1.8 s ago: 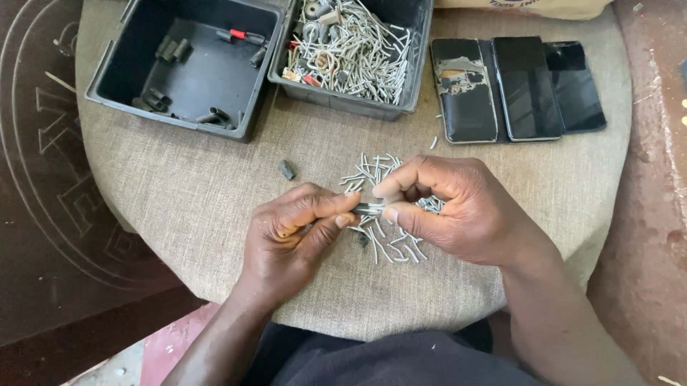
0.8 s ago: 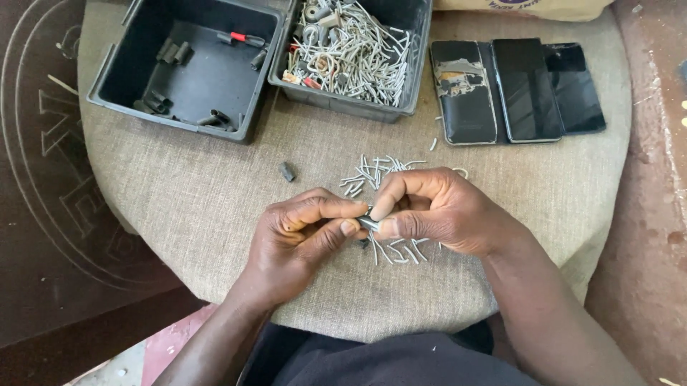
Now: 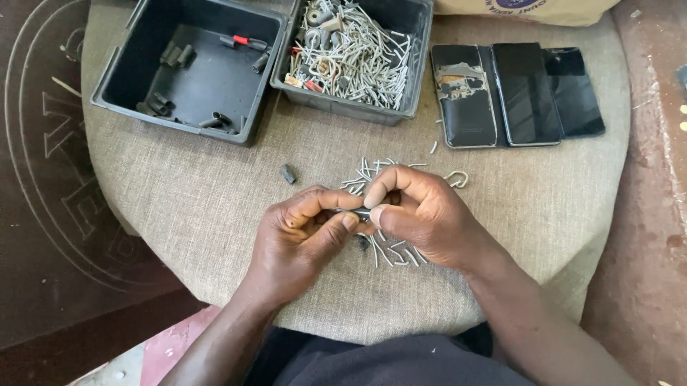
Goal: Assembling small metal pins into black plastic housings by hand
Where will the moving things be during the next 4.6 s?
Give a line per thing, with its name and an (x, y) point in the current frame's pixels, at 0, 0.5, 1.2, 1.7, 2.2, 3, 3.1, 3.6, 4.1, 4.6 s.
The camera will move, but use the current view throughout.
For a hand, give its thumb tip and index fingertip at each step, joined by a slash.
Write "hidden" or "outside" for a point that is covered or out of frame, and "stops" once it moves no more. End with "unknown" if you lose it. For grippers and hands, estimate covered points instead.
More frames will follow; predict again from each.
black plastic housing with pins: (357, 212) (356, 209) outside hidden hidden hidden hidden hidden hidden hidden
small bunch of black plastic housings: (217, 121) (217, 121) (217, 121) (217, 121) (217, 121) hidden hidden hidden hidden (245, 109)
left hand: (355, 220)/(361, 205) (352, 219)/(355, 205) (332, 199)/(338, 170) (333, 198)/(343, 180) (319, 198)/(325, 180) (229, 103)/(208, 104) (250, 107)/(215, 114) (246, 109)/(235, 122) (241, 114)/(234, 129) (249, 113)/(256, 103)
right hand: (377, 217)/(372, 207) (372, 220)/(365, 206) outside (478, 83)/(476, 77) (439, 229)/(439, 210) (413, 222)/(408, 211) (413, 221)/(408, 210) (411, 220)/(406, 208) stops

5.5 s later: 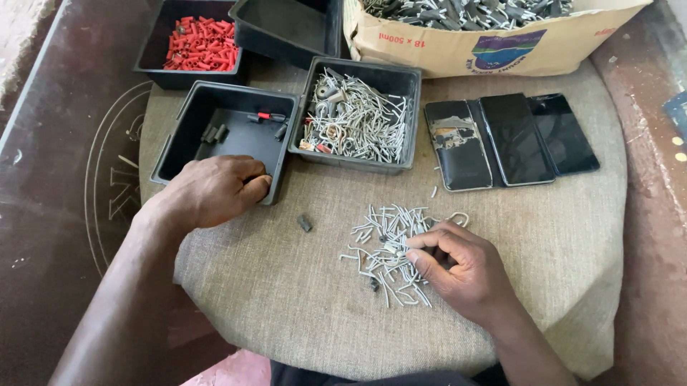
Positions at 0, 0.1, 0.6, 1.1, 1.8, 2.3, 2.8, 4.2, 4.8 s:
left hand: (263, 180)/(244, 196) (264, 181)/(246, 197) (270, 166)/(231, 186) (259, 155)/(247, 195) (284, 184)/(323, 180) (252, 207)/(275, 197) (220, 126)/(227, 112) (342, 239)/(353, 225) (314, 231)/(320, 210)
right hand: (411, 255)/(408, 248) (410, 256)/(408, 246) (411, 256)/(408, 247) (411, 256)/(408, 246) (412, 254)/(407, 246) (391, 248)/(383, 243) (352, 230)/(349, 225) (364, 221)/(361, 216) (378, 213)/(373, 202)

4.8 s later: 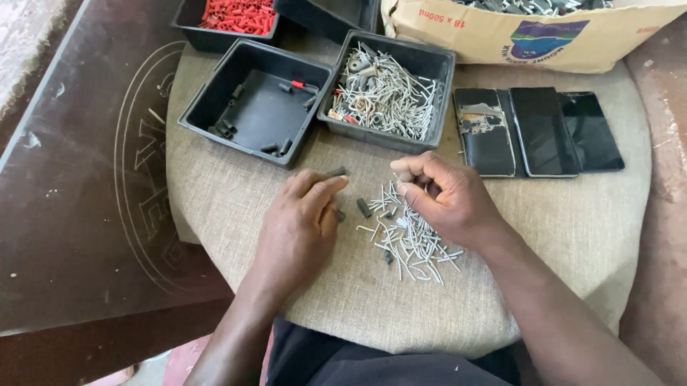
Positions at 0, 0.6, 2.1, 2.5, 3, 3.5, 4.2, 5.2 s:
small bunch of black plastic housings: (354, 211) (369, 209) hidden hidden hidden hidden hidden hidden
black plastic housing: hidden hidden (384, 181) (401, 185) (375, 172) (373, 171) (373, 173) (382, 188)
small metal pin: hidden hidden hidden hidden hidden (445, 179) hidden (405, 196)
left hand: (339, 200)/(346, 181) (357, 211)/(361, 208) (388, 200)/(396, 186) (407, 200)/(417, 183) (383, 187)/(388, 171) (379, 185)/(386, 174) (378, 181)/(383, 173) (394, 199)/(398, 200)
right hand: (402, 190)/(399, 179) (450, 190)/(436, 180) (435, 200)/(426, 197) (428, 190)/(421, 186) (444, 199)/(440, 194) (457, 180)/(445, 174) (458, 192)/(458, 201) (421, 204)/(417, 203)

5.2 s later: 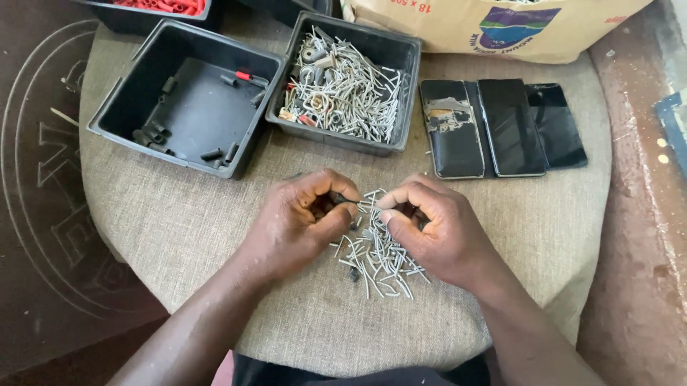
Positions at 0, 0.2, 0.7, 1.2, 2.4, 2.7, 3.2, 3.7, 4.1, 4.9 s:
black plastic housing: (340, 199) (344, 200) (346, 190) (351, 193) (345, 188) (346, 190) (350, 193) (358, 200) (370, 207) (375, 207)
left hand: (354, 211)/(359, 213) (362, 210)/(364, 208) (346, 199)/(357, 186) (350, 201)/(361, 187) (346, 194)/(358, 180) (345, 196)/(361, 184) (350, 199)/(362, 185) (358, 208)/(367, 196) (365, 218)/(375, 204) (368, 216)/(381, 200)
right hand: (385, 214)/(381, 212) (381, 215)/(378, 216) (398, 209)/(388, 199) (392, 208)/(383, 194) (444, 165)/(439, 153) (537, 162)/(522, 121) (435, 199)/(426, 181) (391, 230)/(393, 200) (392, 218)/(389, 199) (390, 221)/(390, 208)

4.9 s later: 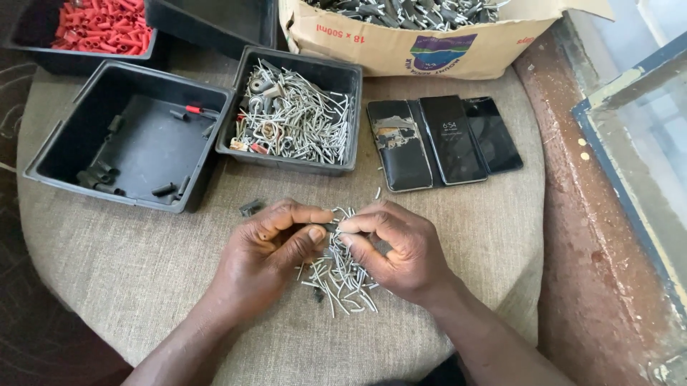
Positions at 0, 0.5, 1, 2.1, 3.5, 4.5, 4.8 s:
black plastic housing: (327, 226) (324, 225) (303, 209) (303, 209) (304, 211) (303, 209) (298, 204)
left hand: (322, 235)/(333, 218) (319, 234)/(326, 214) (295, 222)/(301, 198) (299, 221)/(304, 198) (301, 217)/(307, 201) (299, 216)/(303, 200) (296, 211)/(301, 195)
right hand: (344, 238)/(342, 226) (338, 239)/(338, 226) (380, 206)/(373, 193) (386, 215)/(384, 216) (364, 225)/(356, 215) (351, 242)/(339, 235) (366, 219)/(355, 210)

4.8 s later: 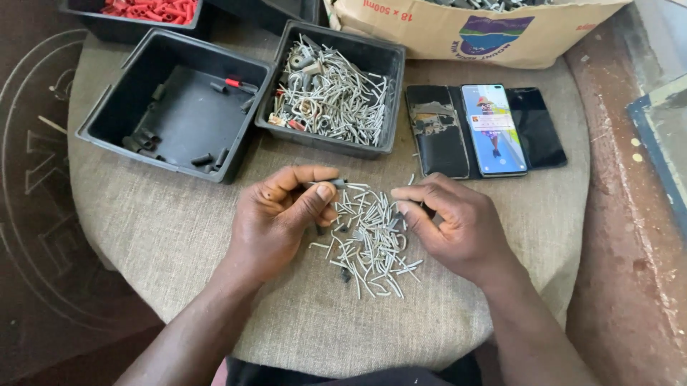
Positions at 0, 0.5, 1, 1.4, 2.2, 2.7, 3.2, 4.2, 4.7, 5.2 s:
black plastic housing: (334, 183) (332, 181) (330, 182) (326, 178) (330, 179) (334, 182) (335, 184) (346, 192) (340, 190) (338, 186)
small metal pin: hidden hidden hidden hidden (375, 163) (353, 180) hidden hidden (359, 190) (359, 186)
right hand: (400, 204)/(389, 194) (351, 208)/(346, 202) (344, 215)/(346, 212) (342, 217)/(344, 214) (386, 173)/(383, 173) (374, 182)/(355, 178) (364, 190)/(348, 178) (369, 195)/(359, 182) (365, 204)/(361, 188) (362, 206)/(356, 181)

